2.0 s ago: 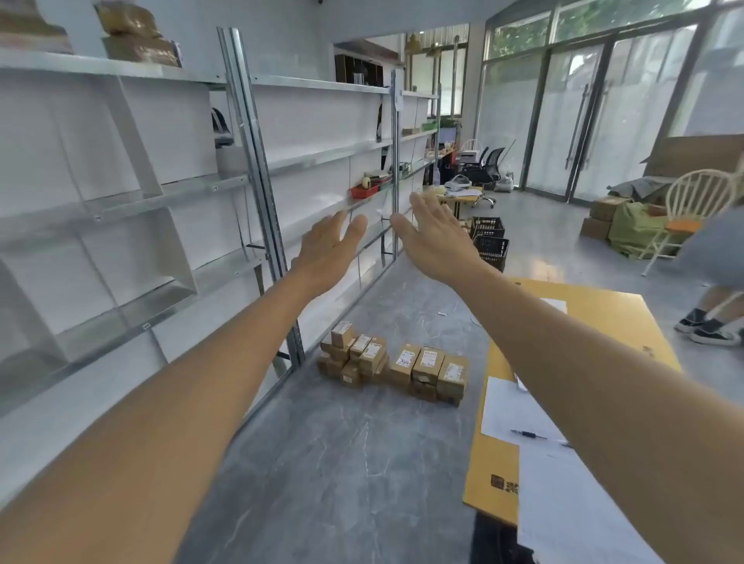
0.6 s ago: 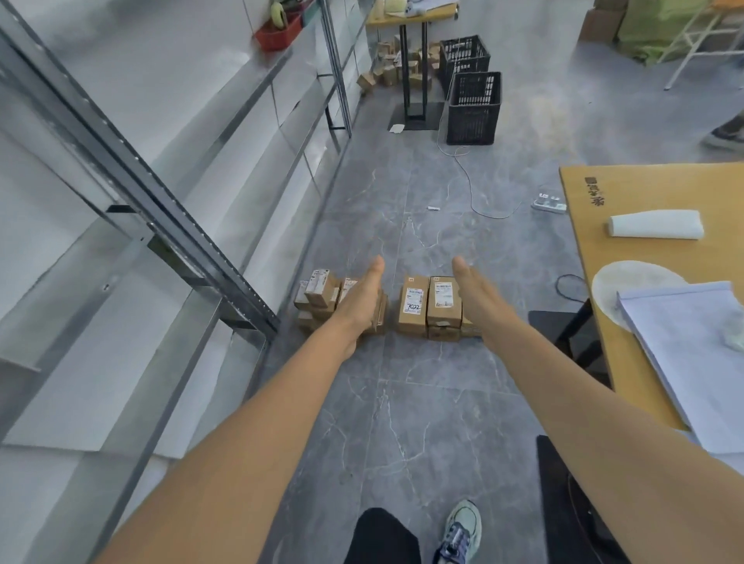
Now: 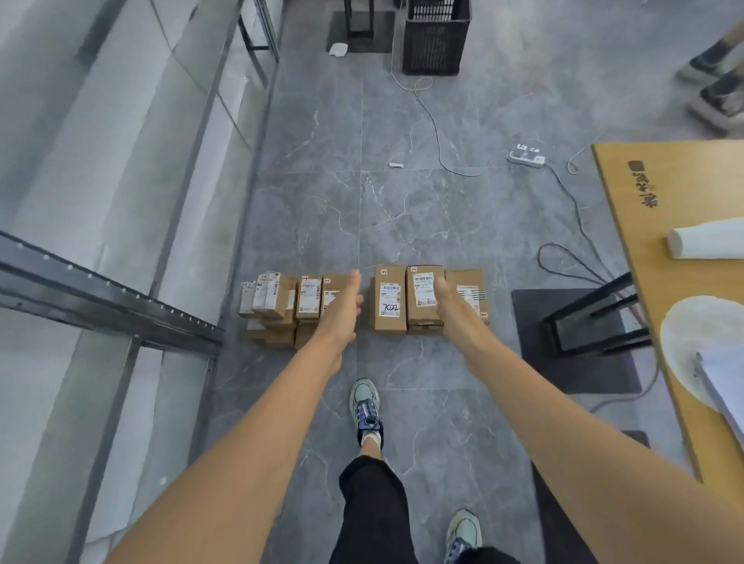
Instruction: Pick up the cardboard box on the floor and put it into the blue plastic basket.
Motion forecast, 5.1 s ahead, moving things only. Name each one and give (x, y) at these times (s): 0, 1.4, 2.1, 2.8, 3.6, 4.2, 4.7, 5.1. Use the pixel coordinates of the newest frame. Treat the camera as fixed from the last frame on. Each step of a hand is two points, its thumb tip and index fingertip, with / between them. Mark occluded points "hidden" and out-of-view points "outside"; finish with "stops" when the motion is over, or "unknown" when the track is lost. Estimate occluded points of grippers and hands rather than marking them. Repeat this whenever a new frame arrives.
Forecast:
long cardboard box marked 7022: (389, 298) (390, 294) (387, 296) (332, 151) outside hidden hidden hidden
left hand: (357, 269)/(362, 286) (376, 279)/(381, 288) (372, 283)/(384, 290) (299, 145)/(324, 145) outside unknown
right hand: (441, 276)/(434, 279) (403, 284)/(396, 291) (398, 287)/(392, 294) (348, 125)/(335, 144) outside unknown

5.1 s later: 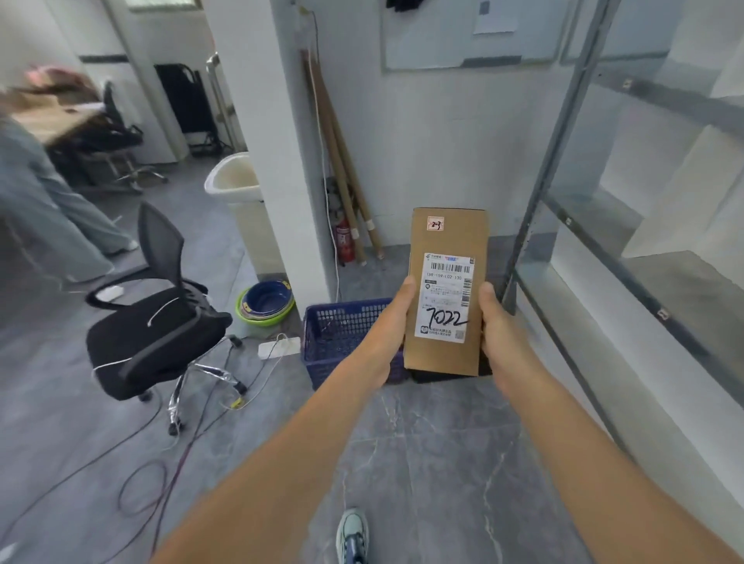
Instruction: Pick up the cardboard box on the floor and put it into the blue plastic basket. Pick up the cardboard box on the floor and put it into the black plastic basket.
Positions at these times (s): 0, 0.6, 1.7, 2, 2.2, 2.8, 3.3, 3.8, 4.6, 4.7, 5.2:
long cardboard box marked 7022: (446, 291) (319, 245) (313, 285) (318, 316) (321, 324) (321, 336) (321, 341) (322, 330) (322, 330) (322, 330) hidden
left hand: (411, 281)/(436, 290) (302, 246)/(315, 254) (309, 282)/(315, 294) (314, 313)/(320, 325) (322, 321)/(319, 332) (324, 338)/(319, 343) (324, 344)/(321, 350) (324, 319)/(324, 329) (355, 162)/(362, 178) (363, 145)/(371, 162) (442, 130)/(456, 142)
right hand: (483, 285)/(454, 299) (348, 247)/(340, 261) (330, 288)/(323, 296) (332, 320)/(325, 324) (334, 328)/(327, 333) (333, 338)/(327, 345) (332, 339)/(328, 348) (336, 318)/(337, 329) (381, 166)/(388, 178) (391, 150)/(399, 160) (460, 124)/(485, 138)

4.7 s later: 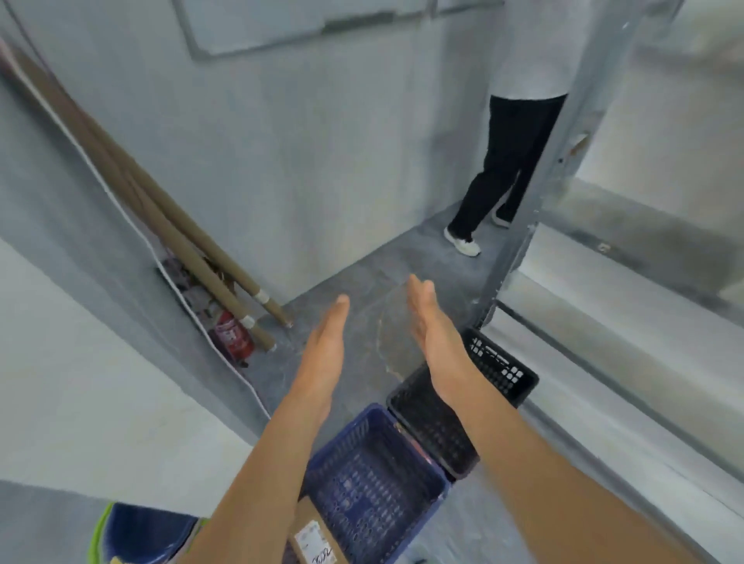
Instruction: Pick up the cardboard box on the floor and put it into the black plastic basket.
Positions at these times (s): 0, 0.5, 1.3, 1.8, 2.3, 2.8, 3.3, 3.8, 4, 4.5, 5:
left hand: (347, 292)/(343, 293) outside/(714, 274) unknown
right hand: (424, 280)/(408, 271) outside unknown

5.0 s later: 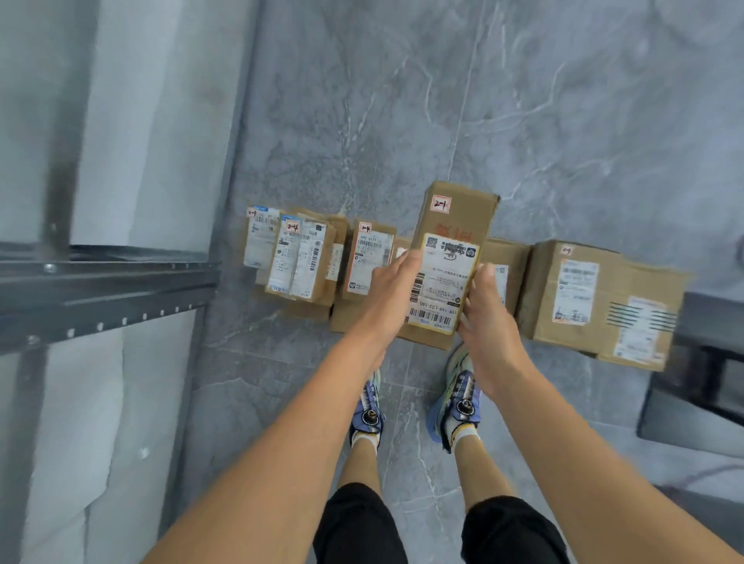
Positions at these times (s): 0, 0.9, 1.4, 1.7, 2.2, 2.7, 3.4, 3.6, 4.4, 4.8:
narrow cardboard box with yellow-edged label: (448, 265) hidden hidden hidden hidden hidden outside outside outside outside

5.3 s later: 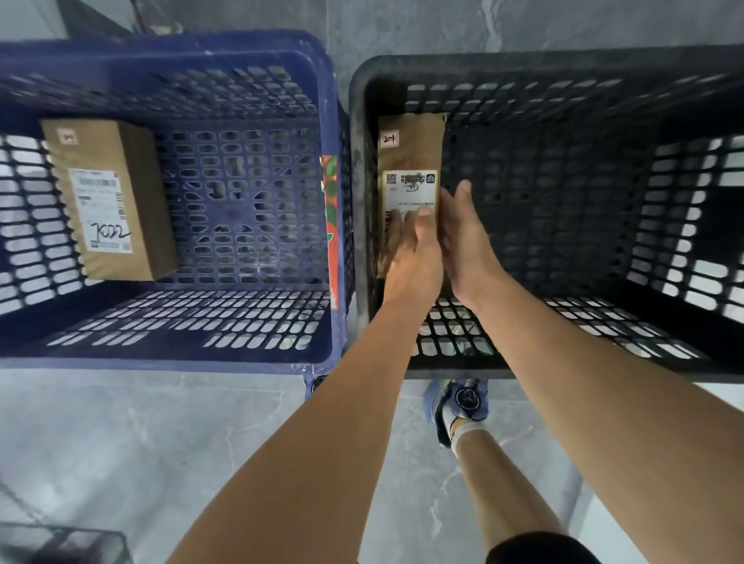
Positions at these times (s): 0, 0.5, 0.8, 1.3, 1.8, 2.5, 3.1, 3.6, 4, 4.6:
right hand: (467, 185)/(422, 192) (473, 186)/(431, 193) (499, 178)/(462, 185) unknown

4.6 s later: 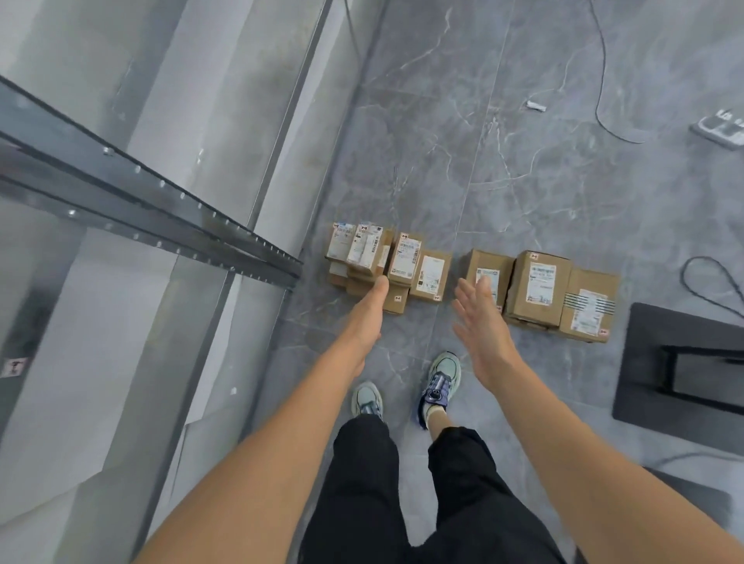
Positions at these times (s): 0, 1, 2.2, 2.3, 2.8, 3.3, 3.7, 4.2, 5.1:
small flat cardboard box with white label: (431, 274) (431, 274) (432, 272) (432, 272) (432, 273) (436, 275) (457, 256) (478, 88) hidden
left hand: (384, 275)/(383, 282) (432, 278)/(430, 284) (433, 282)/(422, 282) (433, 284)/(422, 282) (432, 286)/(421, 285) (433, 268)/(422, 273) (445, 245)/(432, 247) (443, 60)/(454, 73) unknown
right hand: (483, 278)/(462, 281) (451, 262)/(444, 271) (451, 277)/(443, 283) (451, 277)/(443, 284) (451, 280)/(442, 285) (456, 268)/(443, 277) (478, 248)/(462, 256) (527, 62)/(485, 76) unknown

